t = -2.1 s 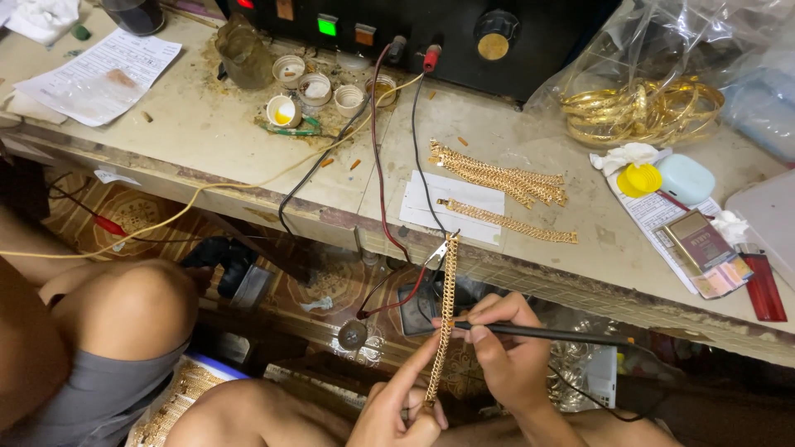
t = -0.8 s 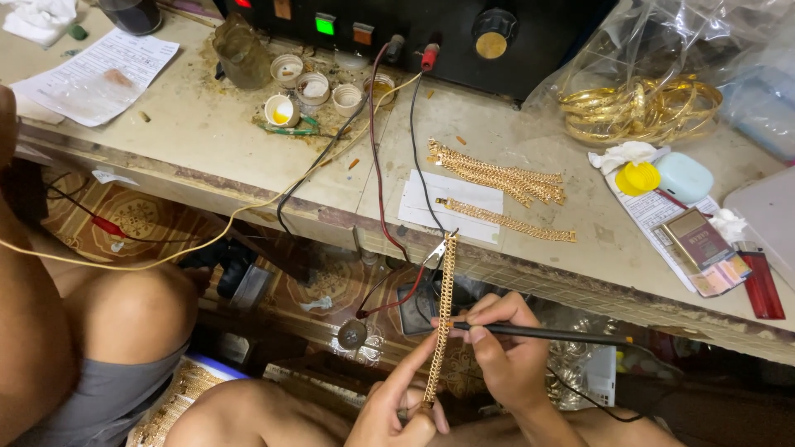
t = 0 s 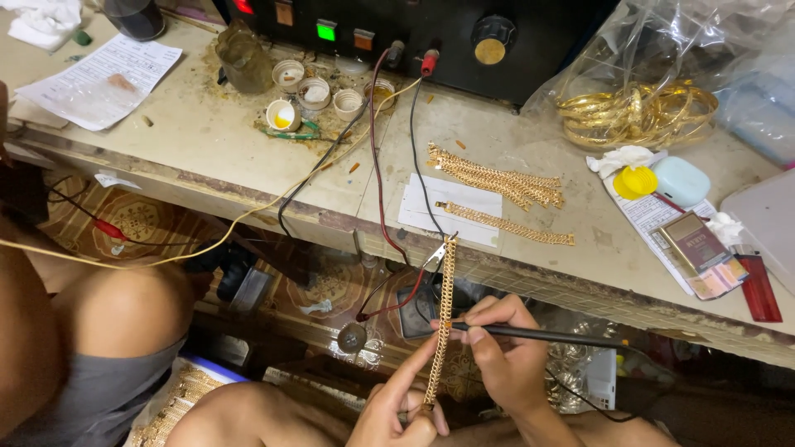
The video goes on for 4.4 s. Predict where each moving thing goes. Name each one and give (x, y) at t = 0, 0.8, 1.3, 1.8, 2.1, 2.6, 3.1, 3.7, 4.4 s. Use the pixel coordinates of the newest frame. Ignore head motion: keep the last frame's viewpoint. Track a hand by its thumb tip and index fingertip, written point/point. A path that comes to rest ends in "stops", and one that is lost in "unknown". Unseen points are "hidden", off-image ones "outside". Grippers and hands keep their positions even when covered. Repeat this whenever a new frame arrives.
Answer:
black plating pen: (538, 334) (539, 331) (537, 331) (537, 331) (537, 331) (539, 332) (539, 332) (540, 331) (550, 323)
right hand: (474, 329)/(472, 326) (478, 320)/(478, 317) (475, 318)/(476, 317) (476, 319)/(479, 316) (475, 318)/(477, 317) (476, 318)/(476, 317) (474, 318)/(475, 316) (475, 318)/(477, 317) (494, 301)/(495, 299)

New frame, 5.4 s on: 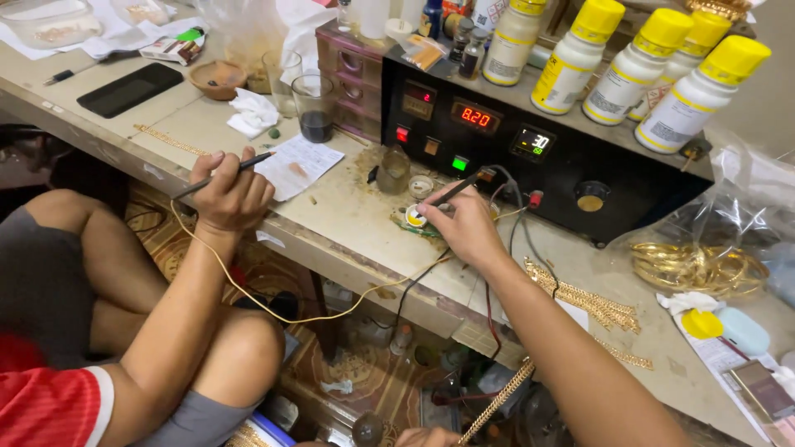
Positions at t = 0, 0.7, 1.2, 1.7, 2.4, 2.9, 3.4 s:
black plating pen: (452, 192) (462, 194) (620, 337) (624, 393) (611, 399) stops
gold chain bracelet: (497, 402) (498, 401) (481, 394) (481, 394) (497, 387) stops
left hand: (223, 161)/(247, 161) (224, 163)/(246, 164) (203, 162)/(211, 184) (212, 160)/(229, 166) (214, 161)/(232, 161) (212, 163)/(230, 159) (210, 161)/(230, 168)
right hand: (420, 207)/(421, 206) (431, 203)/(432, 204) (567, 323)/(559, 312) (564, 385)/(555, 370) (551, 389)/(548, 388) stops

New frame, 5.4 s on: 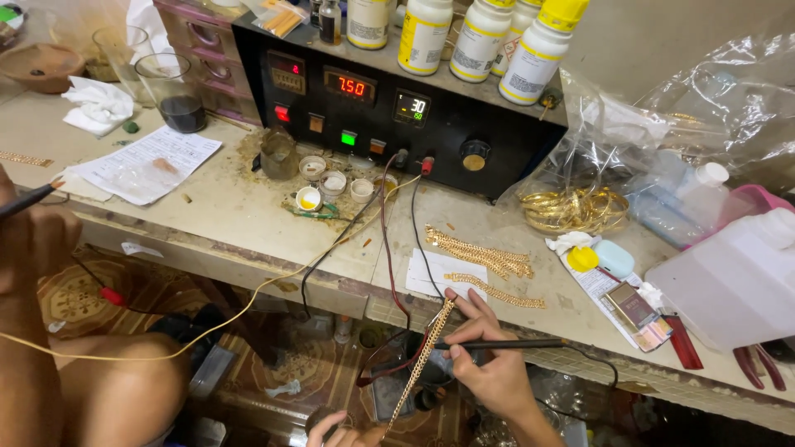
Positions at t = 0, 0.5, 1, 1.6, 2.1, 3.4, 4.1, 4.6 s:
black plating pen: (502, 344) (505, 337) (502, 335) (503, 334) (503, 333) (510, 322) stops
left hand: (51, 206)/(50, 225) (64, 200)/(57, 221) (39, 197)/(45, 211) (39, 195)/(40, 220) (364, 434)/(385, 432) (368, 433)/(383, 427) (372, 430)/(385, 426) (368, 429)/(382, 432)
right hand: (450, 344)/(448, 346) (456, 335)/(453, 338) (455, 334)/(450, 334) (452, 334)/(448, 332) (451, 331)/(448, 330) (459, 326)/(455, 322) stops

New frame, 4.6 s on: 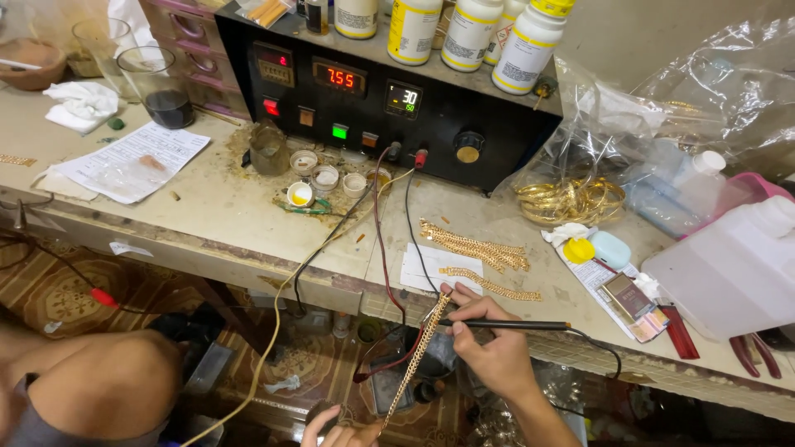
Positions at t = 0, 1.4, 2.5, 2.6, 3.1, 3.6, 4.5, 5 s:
black plating pen: (506, 324) (506, 325) (508, 312) (508, 313) (508, 313) (509, 314) (508, 315) (513, 306)
right hand: (454, 326)/(451, 322) (453, 325)/(451, 322) (458, 317)/(455, 313) (457, 317)/(455, 312) (459, 319)/(456, 313) (458, 315)/(456, 311) (459, 316)/(455, 312) (462, 307)/(460, 303)

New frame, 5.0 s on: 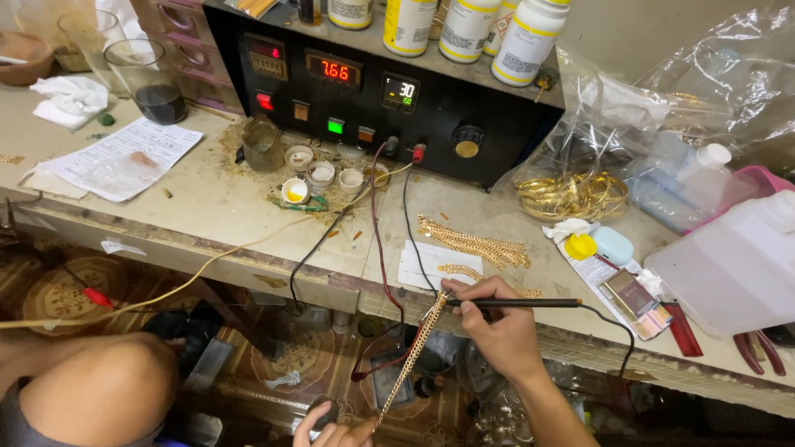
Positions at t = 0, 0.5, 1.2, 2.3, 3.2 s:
black plating pen: (513, 303) (512, 303) (512, 305) (511, 325) (510, 323)
gold chain bracelet: (414, 351) (415, 350) (415, 350) (425, 340) (424, 340)
left hand: (363, 431)/(377, 424) (360, 430)/(376, 428) (363, 435)/(378, 426) (384, 418)/outside (380, 417)/outside

